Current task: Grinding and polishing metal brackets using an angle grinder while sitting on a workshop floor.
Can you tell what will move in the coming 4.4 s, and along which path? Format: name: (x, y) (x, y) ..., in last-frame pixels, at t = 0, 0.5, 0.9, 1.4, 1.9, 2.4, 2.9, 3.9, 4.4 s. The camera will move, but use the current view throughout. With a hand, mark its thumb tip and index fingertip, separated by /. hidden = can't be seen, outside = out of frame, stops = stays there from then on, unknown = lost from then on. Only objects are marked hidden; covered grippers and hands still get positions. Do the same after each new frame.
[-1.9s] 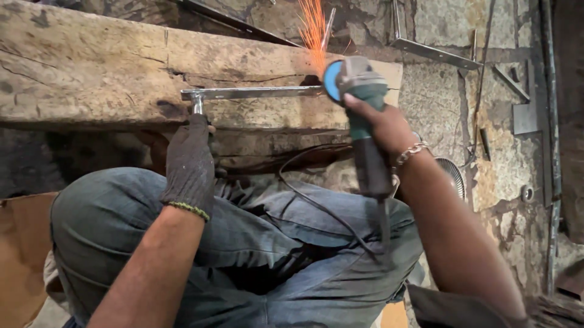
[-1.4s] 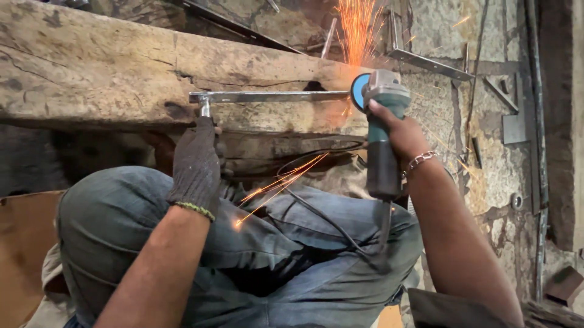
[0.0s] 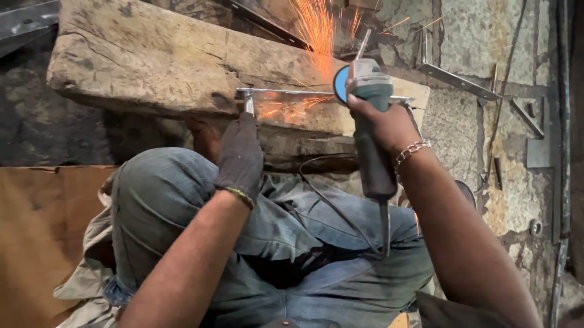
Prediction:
teal angle grinder with blue disc: (370, 121) (358, 118) (349, 123) (323, 118) (289, 124) (305, 123) (357, 122) (451, 143) (430, 171)
flat steel bracket with two rods: (321, 94) (315, 90) (301, 91) (343, 92) (324, 90) (327, 92) (312, 92) (333, 105) (325, 107)
left hand: (246, 111)/(257, 127) (246, 111)/(259, 126) (245, 110)/(258, 130) (245, 114)/(258, 132) (253, 125)/(252, 122) (252, 127)/(253, 122) (248, 125)/(247, 127) (251, 128)/(262, 136) (252, 123)/(258, 128)
right hand: (351, 103)/(358, 118) (338, 102)/(346, 118) (329, 107)/(336, 119) (305, 101)/(318, 116) (267, 113)/(281, 123) (283, 105)/(295, 116) (339, 102)/(343, 117) (449, 113)/(437, 135) (457, 156)/(416, 161)

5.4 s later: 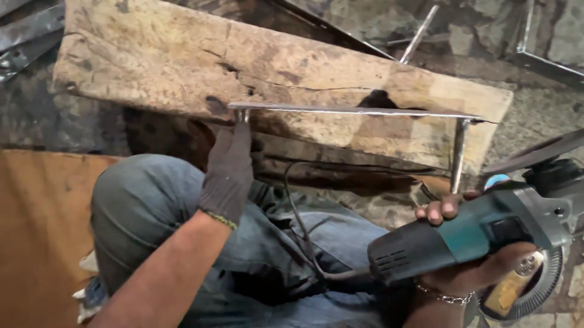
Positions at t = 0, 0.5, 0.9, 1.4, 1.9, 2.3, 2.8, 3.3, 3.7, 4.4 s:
teal angle grinder with blue disc: (484, 226) (479, 224) (513, 247) (515, 246) (499, 235) (484, 228) (387, 175) (316, 151) (369, 162) (318, 148)
flat steel bracket with two rods: (356, 111) (353, 112) (345, 108) (342, 105) (350, 104) (355, 112) (333, 118) (299, 113) (289, 118) (314, 114)
left hand: (241, 126)/(250, 133) (259, 120)/(270, 139) (242, 101)/(246, 123) (229, 86)/(236, 90) (234, 79)/(243, 78) (242, 80)/(244, 94) (239, 94)/(241, 81) (224, 79)/(220, 51) (233, 77)/(227, 51) (235, 90)/(230, 52)
right hand: (529, 262)/(467, 209) (531, 251)/(471, 205) (564, 282)/(514, 219) (577, 282)/(512, 219) (561, 268)/(503, 209) (542, 252)/(484, 203) (386, 166)/(380, 164) (300, 153)/(315, 147) (355, 142)/(360, 150) (290, 140)/(311, 136)

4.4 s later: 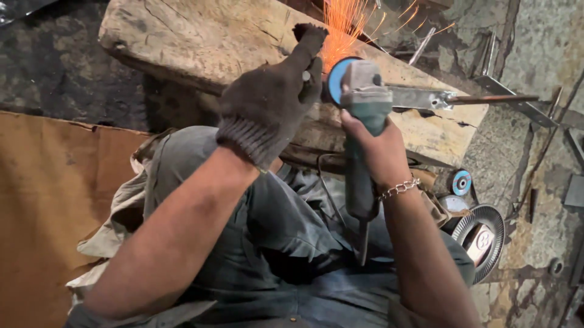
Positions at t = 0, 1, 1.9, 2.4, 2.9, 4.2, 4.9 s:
teal angle grinder with blue disc: (363, 129) (338, 129) (398, 152) (439, 157) (442, 147) (444, 187) (560, 247)
flat steel bracket with two rods: (394, 97) (384, 95) (382, 107) (400, 101) (393, 101) (381, 107) (378, 98)
left hand: (318, 65)/(320, 27) (310, 116)/(294, 77) (321, 98)/(317, 92) (334, 45)/(317, 46) (334, 48)/(327, 38) (309, 21)/(296, 33) (378, 59)/(379, 33)
right hand: (342, 119)/(351, 117) (320, 128)/(334, 118) (391, 144)/(387, 144) (438, 138)/(426, 147) (441, 126)/(432, 139) (444, 181)/(433, 176) outside/(553, 224)

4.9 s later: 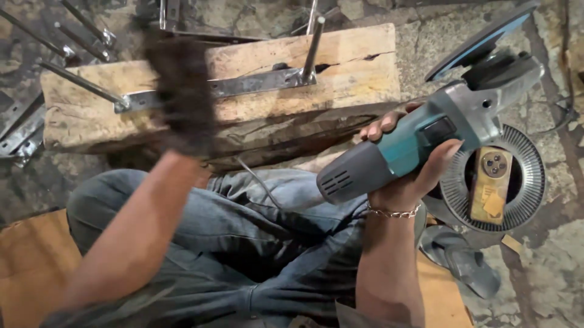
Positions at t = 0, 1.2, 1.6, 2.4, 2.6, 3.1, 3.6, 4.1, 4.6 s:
teal angle grinder with blue disc: (422, 138) (419, 144) (370, 137) (284, 112) (264, 112) (246, 109) (229, 126) (234, 133) (269, 134)
flat steel bracket with two rods: (221, 88) (260, 80) (256, 67) (189, 67) (195, 51) (190, 53) (196, 65) (198, 65) (195, 85)
left hand: (183, 61)/(174, 42) (189, 72)/(198, 75) (146, 61)/(163, 66) (102, 57)/(156, 76) (107, 57)/(157, 78) (91, 58)/(148, 75) (109, 61)/(144, 69) (108, 58)/(147, 65) (89, 39)/(133, 62)
right hand: (463, 151)/(409, 117) (462, 161)/(414, 125) (406, 133)/(371, 115) (271, 97)/(283, 108) (247, 99)/(263, 106) (220, 101)/(244, 105) (207, 125)/(226, 121) (214, 134)/(233, 130) (258, 119)/(271, 130)

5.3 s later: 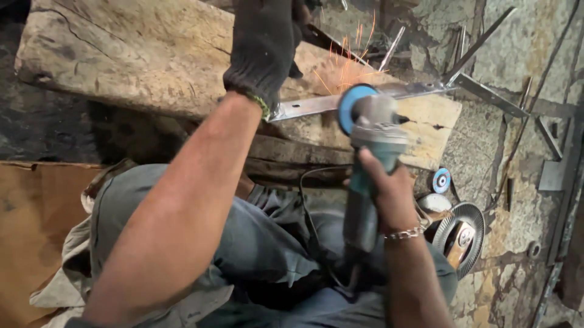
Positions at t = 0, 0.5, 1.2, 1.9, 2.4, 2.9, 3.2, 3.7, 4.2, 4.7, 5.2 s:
teal angle grinder with blue disc: (369, 164) (363, 162) (411, 192) (467, 242) (476, 241) (460, 233) (437, 223) (428, 221) (430, 221) (427, 221) (416, 214)
flat steel bracket with two rods: (339, 101) (381, 98) (360, 94) (392, 119) (384, 113) (391, 121) (392, 127) (398, 131) (382, 112) (385, 119) (388, 126)
left hand: outside/(300, 17) outside/(281, 7) outside (350, 103)/(351, 106) (320, 112)/(294, 118) (333, 106)/(301, 110) (348, 119)/(313, 123) (354, 124)/(317, 134) (326, 40)/(288, 48) (326, 55)/(294, 66) (344, 75)/(330, 85)
right hand: (362, 157)/(359, 154) (359, 160)/(361, 151) (436, 186)/(401, 178) (507, 264)/(466, 211) (514, 267)/(473, 215) (498, 252)/(460, 207) (475, 235)/(435, 196) (465, 230)/(425, 194) (466, 234)/(425, 197) (466, 231)/(424, 193) (444, 224)/(407, 193)

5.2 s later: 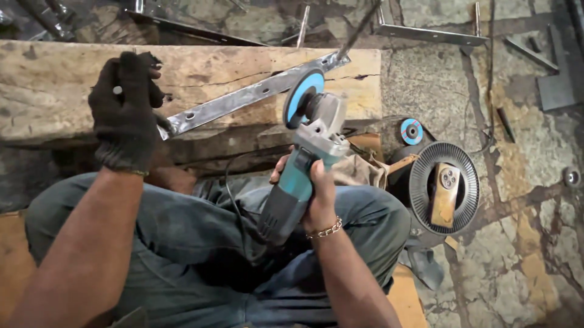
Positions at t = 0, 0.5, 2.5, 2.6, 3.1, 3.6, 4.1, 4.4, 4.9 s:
teal angle grinder with blue disc: (301, 164) (302, 162) (302, 180) (302, 179) (295, 174) (287, 145) (252, 118) (200, 120) (231, 118)
flat steel bracket with two rods: (257, 92) (237, 78) (216, 95) (216, 95) (216, 95) (172, 77) (157, 77) (164, 73) (147, 75)
left hand: (128, 57)/(149, 72) (87, 55)/(105, 60) outside outside outside/(19, 77) (25, 85)/(87, 110) (17, 126)/(101, 127) (7, 125)/(105, 125) (24, 142)/(90, 135)
right hand: (323, 164)/(294, 147) (328, 157)/(292, 142) (332, 176)/(298, 153) (332, 174)/(297, 151) (322, 164)/(291, 150) (295, 130)/(286, 137) (238, 107)/(253, 107) (181, 132)/(206, 113) (215, 108)/(232, 114)

